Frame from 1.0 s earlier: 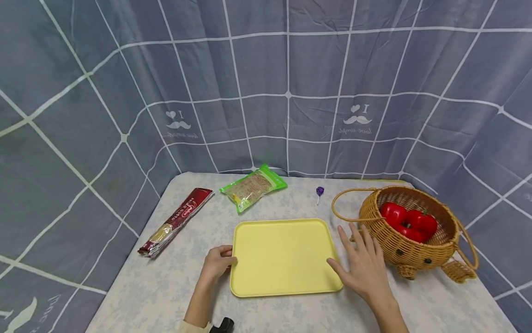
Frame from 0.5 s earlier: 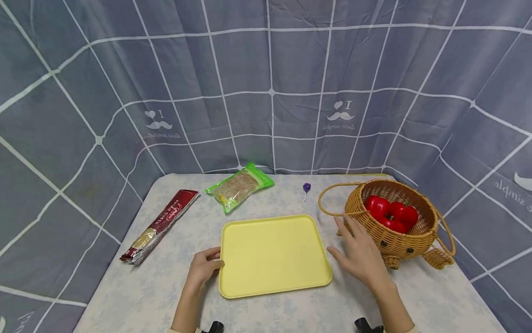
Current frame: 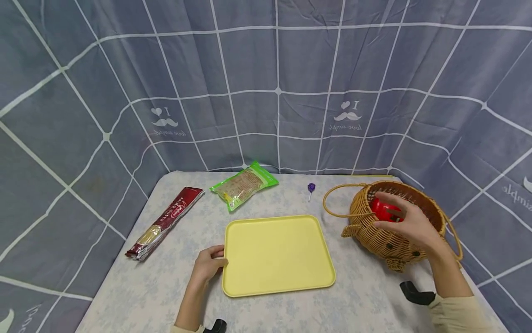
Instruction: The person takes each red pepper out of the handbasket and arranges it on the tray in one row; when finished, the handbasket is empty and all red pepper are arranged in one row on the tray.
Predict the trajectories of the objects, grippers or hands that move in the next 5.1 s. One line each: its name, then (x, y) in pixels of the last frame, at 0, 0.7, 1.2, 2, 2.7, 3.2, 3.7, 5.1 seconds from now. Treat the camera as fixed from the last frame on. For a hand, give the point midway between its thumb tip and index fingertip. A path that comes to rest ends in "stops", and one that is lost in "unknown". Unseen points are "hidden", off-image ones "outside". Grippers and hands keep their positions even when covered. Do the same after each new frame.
red bell pepper: (383, 208) (381, 207) (381, 207) (382, 207) (391, 200) (384, 187) (340, 186) (249, 217)

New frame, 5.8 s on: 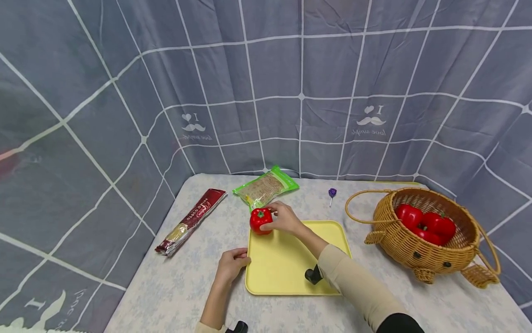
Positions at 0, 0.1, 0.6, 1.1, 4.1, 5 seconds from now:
red bell pepper: (429, 238) (429, 238) (429, 238) hidden hidden (407, 192)
right hand: (259, 218) (259, 218) (267, 208) (348, 186) unknown

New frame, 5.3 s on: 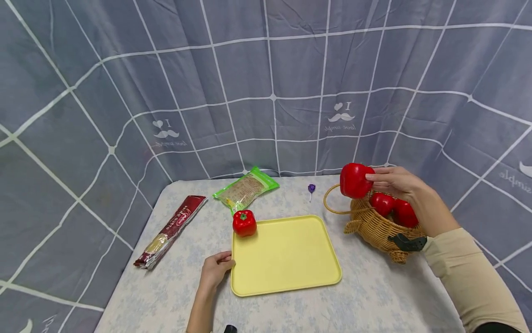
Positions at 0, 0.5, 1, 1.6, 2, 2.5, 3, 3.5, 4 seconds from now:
red bell pepper: (357, 180) (316, 186) (288, 204) (278, 215) (273, 218) (268, 219) stops
right hand: (367, 173) (325, 181) (295, 197) (281, 210) (276, 213) (271, 216) (270, 217) (274, 211) (290, 200)

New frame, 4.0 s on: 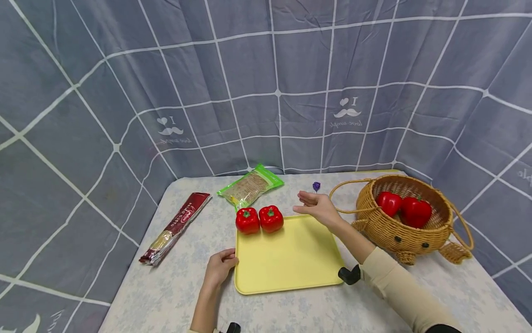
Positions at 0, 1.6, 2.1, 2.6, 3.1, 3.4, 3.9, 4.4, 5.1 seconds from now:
red bell pepper: (416, 212) hidden (414, 212) (413, 212) (412, 212) (411, 209) (412, 203) (405, 191) (370, 179)

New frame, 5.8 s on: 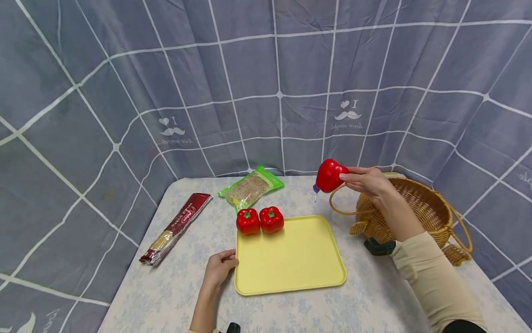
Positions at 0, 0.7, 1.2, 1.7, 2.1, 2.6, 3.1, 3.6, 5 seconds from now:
red bell pepper: (331, 176) (307, 202) (299, 214) (297, 215) (296, 216) (301, 223) (301, 223) (308, 238) (298, 216)
right hand: (342, 172) (311, 200) (303, 212) (300, 214) (299, 213) (306, 206) (316, 212) (309, 233) (300, 214)

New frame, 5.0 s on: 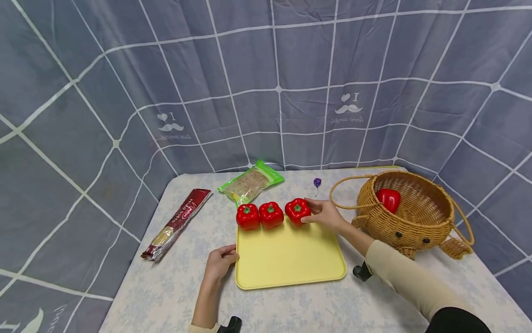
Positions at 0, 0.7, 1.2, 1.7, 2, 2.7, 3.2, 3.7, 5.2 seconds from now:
red bell pepper: (388, 200) (388, 200) (388, 200) (388, 200) (388, 200) (387, 194) (386, 190) (391, 184) hidden
right hand: (300, 209) (299, 207) (343, 175) (382, 181) (391, 180) unknown

